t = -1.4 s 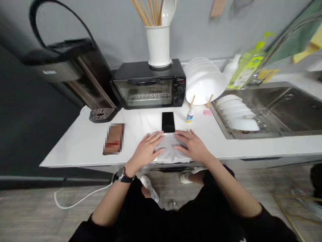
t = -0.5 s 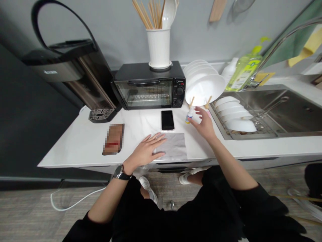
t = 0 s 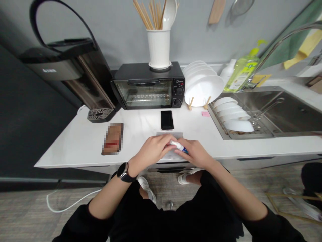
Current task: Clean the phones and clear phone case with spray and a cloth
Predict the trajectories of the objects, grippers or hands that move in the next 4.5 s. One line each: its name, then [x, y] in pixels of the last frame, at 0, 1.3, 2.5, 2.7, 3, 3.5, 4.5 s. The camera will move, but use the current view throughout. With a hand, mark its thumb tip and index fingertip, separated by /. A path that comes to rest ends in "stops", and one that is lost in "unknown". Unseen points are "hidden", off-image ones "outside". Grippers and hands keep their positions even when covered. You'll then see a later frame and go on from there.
small white spray bottle: [180, 147] [206, 135] [177, 141] [177, 141] [181, 140] [187, 137] [200, 117]
left hand: [176, 147]/[175, 143] [192, 120]/[194, 117] [165, 155]/[162, 128] [165, 156]/[163, 128] [165, 157]/[162, 128] [165, 156]/[163, 129] [173, 122]/[161, 113]
right hand: [174, 152]/[175, 147] [200, 136]/[199, 134] [173, 143]/[167, 138] [173, 143]/[170, 140] [176, 138]/[168, 131] [182, 136]/[176, 126] [192, 128]/[187, 126]

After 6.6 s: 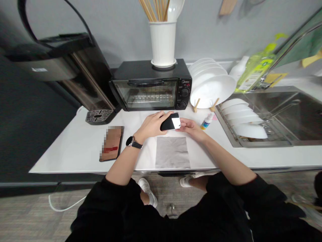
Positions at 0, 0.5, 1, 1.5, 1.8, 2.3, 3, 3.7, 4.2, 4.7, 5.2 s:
black smartphone: [171, 122] [171, 124] [172, 123] [174, 129] [174, 129] [175, 130] [172, 123] [161, 109] [167, 117] [172, 122] [172, 123]
clear phone case: [172, 123] [172, 124] [173, 124] [175, 130] [175, 130] [176, 130] [174, 126] [172, 124] [174, 133] stops
left hand: [166, 128]/[173, 112] [165, 128]/[173, 112] [167, 129]/[174, 112] [168, 134]/[178, 118] [169, 134]/[178, 119] [169, 135]/[178, 119] [175, 135]/[175, 113] [167, 116]/[161, 101] [171, 126]/[169, 108] [175, 132]/[176, 117] [174, 132]/[177, 120]
right hand: [178, 129]/[172, 121] [176, 131]/[172, 123] [178, 130]/[174, 122] [181, 119]/[176, 121] [182, 119]/[177, 120] [183, 119]/[179, 121] [180, 127]/[178, 112] [179, 126]/[178, 113] [186, 120]/[182, 112] [185, 119]/[181, 113] [184, 120]/[180, 114]

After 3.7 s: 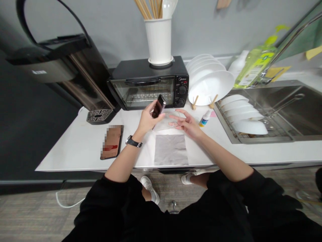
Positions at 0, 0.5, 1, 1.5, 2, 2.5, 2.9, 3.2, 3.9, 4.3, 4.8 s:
black smartphone: [158, 107] [165, 115] [171, 120] [170, 121] [166, 122] stops
clear phone case: [170, 122] [172, 130] [173, 131] [172, 132] [169, 129] [155, 143] [168, 146] [171, 145] [170, 145] [168, 143] [172, 145]
grey cleaning cloth: [171, 149] [171, 149] [171, 149] [171, 149] [171, 149] [171, 149] [184, 141] [177, 140] [167, 140] [167, 154] [177, 134]
left hand: [165, 114]/[159, 99] [169, 124]/[167, 106] [173, 130]/[175, 114] [173, 130]/[176, 118] [166, 112]/[171, 107] [146, 132]/[154, 124] [160, 135]/[167, 129] [164, 134]/[172, 129] [163, 135]/[174, 131] [158, 133]/[165, 126] [164, 133]/[172, 128]
right hand: [177, 123]/[176, 111] [183, 117]/[180, 110] [183, 117]/[179, 110] [181, 118]/[178, 111] [180, 117]/[176, 110] [178, 140]/[176, 134] [193, 134]/[192, 134] [174, 133]/[172, 133] [166, 138]/[162, 139] [170, 162]/[164, 161] [177, 136]/[174, 134]

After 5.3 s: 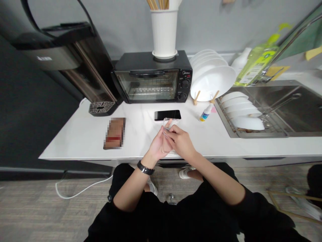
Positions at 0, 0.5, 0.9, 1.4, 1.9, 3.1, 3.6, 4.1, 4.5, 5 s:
grey cleaning cloth: [167, 132] [174, 139] [172, 128] [167, 136] [174, 141] [167, 144] [174, 137] [172, 129] [168, 126] [171, 149]
right hand: [166, 134]/[163, 134] [177, 140]/[176, 140] [173, 123]/[169, 121] [166, 138]/[161, 137] [176, 143]/[174, 145] [166, 146]/[162, 146] [177, 135]/[175, 136] [174, 123]/[170, 120] [168, 128]/[163, 126] [173, 150]/[170, 152]

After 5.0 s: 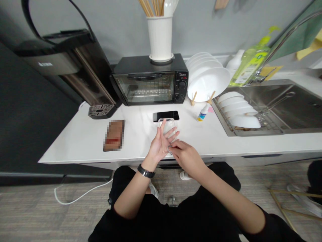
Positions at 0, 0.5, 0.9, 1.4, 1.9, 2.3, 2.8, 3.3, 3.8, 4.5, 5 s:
grey cleaning cloth: [170, 149] [171, 129] [167, 128] [168, 152] [172, 132] [169, 128] [166, 148] [172, 140] [168, 128] [171, 149] [171, 130]
left hand: [160, 126]/[164, 120] [163, 125]/[169, 120] [164, 127]/[170, 123] [160, 126]/[165, 120] [164, 125]/[171, 120] [164, 127]/[174, 124] [160, 127]/[166, 121] [163, 126]/[169, 120] [163, 128]/[175, 127] [161, 127]/[167, 121] [163, 126]/[171, 121]
right hand: [172, 150]/[169, 152] [174, 124]/[170, 122] [166, 124]/[162, 124] [168, 151]/[164, 152] [176, 126]/[173, 127] [170, 122]/[166, 120] [167, 149]/[161, 148] [175, 135]/[171, 135] [168, 123]/[164, 121] [173, 149]/[169, 151] [175, 125]/[171, 125]

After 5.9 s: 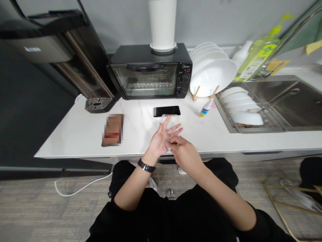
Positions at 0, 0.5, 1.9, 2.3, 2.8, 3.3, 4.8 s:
clear phone case: [170, 131] [173, 131] [173, 131] [172, 132] [171, 131] [172, 131] [182, 130]
grey cleaning cloth: [169, 143] [174, 133] [174, 137] [169, 124] [168, 145] [174, 138] [186, 131]
left hand: [162, 122]/[169, 116] [164, 122]/[172, 116] [164, 122]/[172, 116] [166, 123]/[175, 120] [164, 122]/[170, 116] [165, 122]/[172, 115] [187, 146]/[184, 127]
right hand: [174, 146]/[167, 145] [177, 128]/[175, 127] [178, 130]/[175, 132] [170, 118]/[166, 117] [170, 145]/[163, 145] [179, 132]/[173, 133] [185, 127]/[181, 120]

